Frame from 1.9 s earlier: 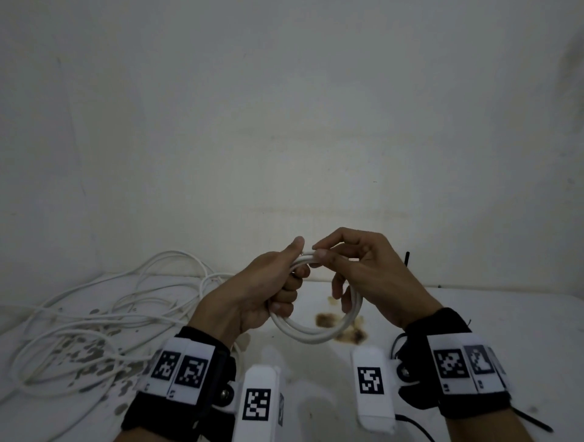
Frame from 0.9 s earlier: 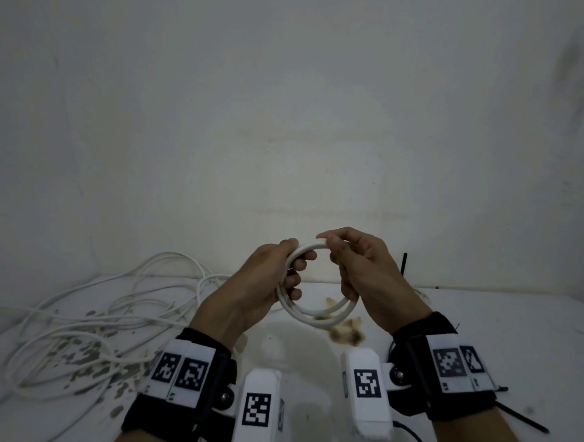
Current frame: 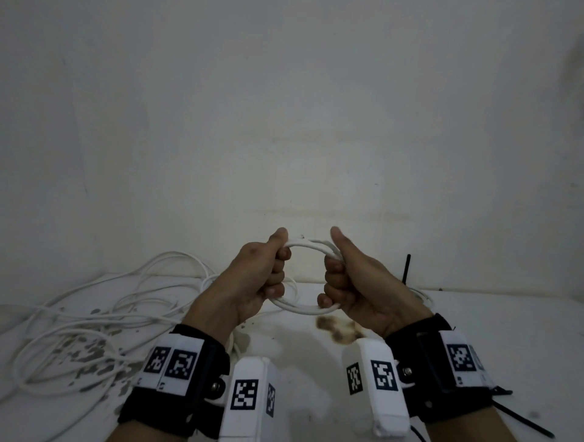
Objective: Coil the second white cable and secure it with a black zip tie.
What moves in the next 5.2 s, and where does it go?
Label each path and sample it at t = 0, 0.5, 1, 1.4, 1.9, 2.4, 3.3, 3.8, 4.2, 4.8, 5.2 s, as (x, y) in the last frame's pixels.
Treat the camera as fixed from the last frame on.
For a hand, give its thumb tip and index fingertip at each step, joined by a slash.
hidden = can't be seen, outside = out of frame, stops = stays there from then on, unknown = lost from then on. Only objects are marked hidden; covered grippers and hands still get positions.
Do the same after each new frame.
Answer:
small coiled white cable: (306, 310) (318, 325) (305, 328) (332, 338) (395, 392) (396, 382) (379, 371) (360, 355) (345, 350) (341, 353) (330, 341)
black zip tie: hidden hidden hidden hidden hidden (456, 377) (425, 283) (378, 296) (358, 271) (347, 278) (338, 266)
left hand: (287, 228)/(284, 256) (303, 234)/(300, 267) (293, 246)/(289, 267) (319, 254)/(329, 279) (379, 290)/(383, 317) (386, 291)/(393, 319) (366, 285)/(375, 311) (344, 275)/(351, 297) (335, 270)/(335, 292) (332, 269)/(330, 287) (319, 257)/(330, 265)
right hand: (326, 230)/(342, 266) (323, 239)/(317, 242) (315, 244)/(314, 270) (344, 252)/(338, 274) (411, 296)/(400, 310) (446, 367)/(458, 371) (442, 292)/(442, 295) (382, 287)/(388, 260) (346, 284)/(348, 253) (338, 285)/(337, 266) (332, 271)/(333, 252)

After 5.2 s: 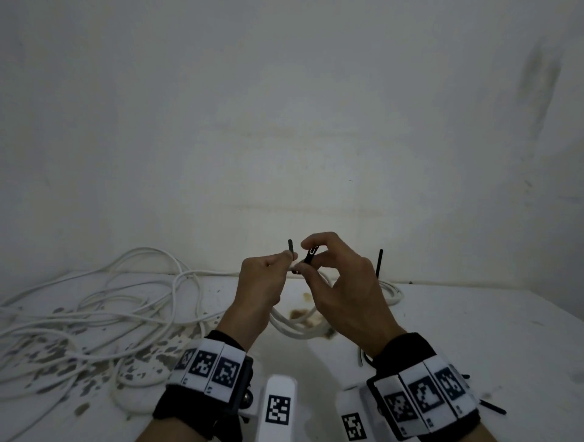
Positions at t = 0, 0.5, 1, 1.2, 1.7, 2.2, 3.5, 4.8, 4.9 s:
small coiled white cable: (299, 333) (294, 338) (286, 335) (282, 340) (306, 342) (287, 330) (306, 319) (379, 305) (379, 300)
black zip tie: (308, 260) (318, 261) (318, 266) (317, 275) (324, 264) (296, 271) (288, 228) (381, 254) (383, 251)
left hand: (291, 251)/(301, 259) (310, 257)/(319, 263) (311, 261)/(318, 265) (311, 262)/(321, 268) (311, 251)/(322, 270) (291, 249)/(294, 282) (282, 235)/(301, 258) (354, 279)/(359, 282) (355, 273)/(361, 275)
right hand: (300, 264)/(302, 246) (326, 255)/(319, 240) (327, 257)/(316, 249) (320, 262)/(314, 263) (334, 241)/(338, 252) (299, 252)/(301, 264) (324, 262)/(319, 279) (392, 284)/(395, 295) (392, 284)/(395, 289)

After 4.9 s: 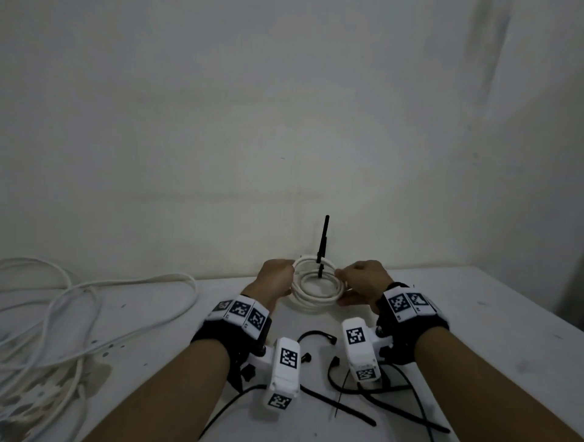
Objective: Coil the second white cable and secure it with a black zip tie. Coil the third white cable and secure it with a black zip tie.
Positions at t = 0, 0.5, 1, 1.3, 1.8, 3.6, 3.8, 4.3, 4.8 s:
long white cable: hidden hidden hidden hidden hidden (4, 318) (64, 279) (101, 165) (129, 206)
left hand: (293, 268)/(301, 269) (299, 272)/(301, 272) (272, 244)/(273, 248) (217, 222)/(218, 225) outside (17, 167)/(29, 158) (99, 233)/(109, 228) (138, 306)/(142, 309) (59, 295)/(59, 332)
right hand: (334, 277)/(339, 283) (338, 274)/(347, 283) (344, 258)/(353, 266) (254, 272)/(267, 280) (39, 370)/(44, 333) (15, 334)/(6, 366) (74, 289)/(21, 344) (176, 178)/(190, 160) (221, 195)/(224, 200)

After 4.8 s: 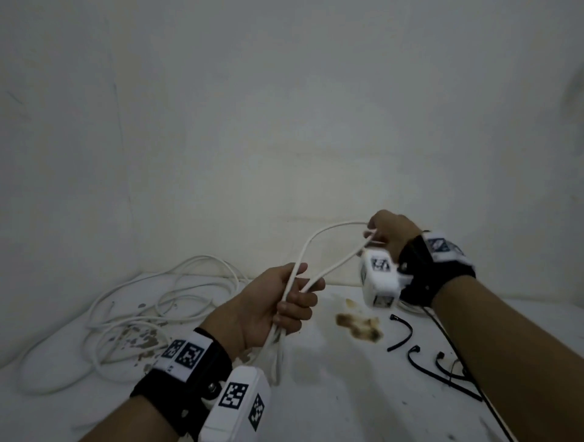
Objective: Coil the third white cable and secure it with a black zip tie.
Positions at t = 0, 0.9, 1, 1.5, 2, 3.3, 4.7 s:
long white cable: (328, 228) (298, 230) (310, 224) (329, 218) (318, 269) (309, 266) (311, 251)
left hand: (312, 271)/(320, 287) (296, 255)/(284, 269) (281, 248)/(268, 263) (275, 204)/(273, 214) (317, 248)/(323, 270) (307, 258)/(314, 271) (272, 248)/(265, 256)
right hand: (369, 224)/(369, 227) (327, 252)/(318, 251) (357, 242)/(348, 248) (363, 295)/(377, 273) (326, 270)/(314, 253) (321, 259)/(308, 249) (359, 263)/(359, 279)

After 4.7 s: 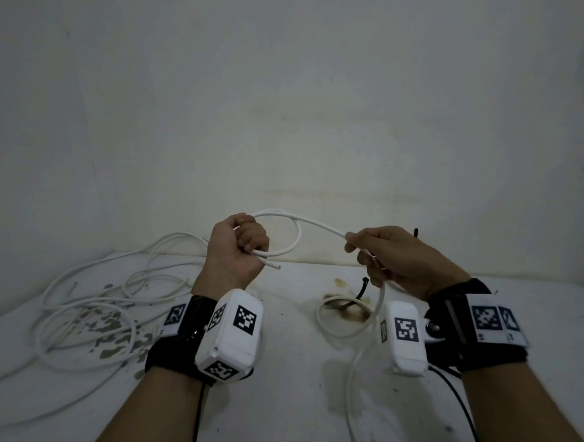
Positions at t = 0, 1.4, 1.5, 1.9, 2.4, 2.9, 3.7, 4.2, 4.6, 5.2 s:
long white cable: (294, 221) (278, 237) (279, 243) (278, 248) (300, 261) (297, 240) (267, 222) (279, 230) stops
left hand: (249, 218)/(239, 226) (270, 206)/(269, 224) (280, 210)/(278, 228) (279, 213)/(294, 233) (307, 214)/(289, 249) (299, 202)/(295, 252) (235, 200)/(231, 216) (255, 207)/(247, 221) (258, 209)/(248, 222) (270, 201)/(276, 230)
right hand: (348, 235)/(348, 252) (297, 277)/(298, 268) (291, 272)/(288, 269) (306, 262)/(299, 246) (323, 275)/(318, 248) (335, 219)/(342, 227) (307, 260)/(316, 300) (312, 223)/(309, 225) (327, 221)/(335, 243) (309, 201)/(312, 242)

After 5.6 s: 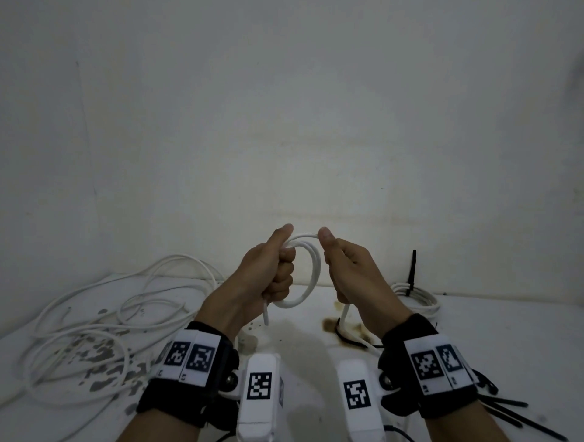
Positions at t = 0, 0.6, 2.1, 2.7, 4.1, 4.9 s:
long white cable: (305, 264) (310, 271) (270, 255) (276, 270) (248, 243) (276, 261)
left hand: (290, 224)/(276, 258) (291, 229)/(267, 255) (258, 228)/(268, 253) (272, 224)/(266, 266) (199, 220)/(199, 250) (265, 228)/(267, 255)
right hand: (323, 225)/(329, 262) (325, 234)/(324, 263) (257, 286)/(264, 279) (316, 265)/(317, 274) (321, 266)/(314, 285) (271, 298)/(273, 295)

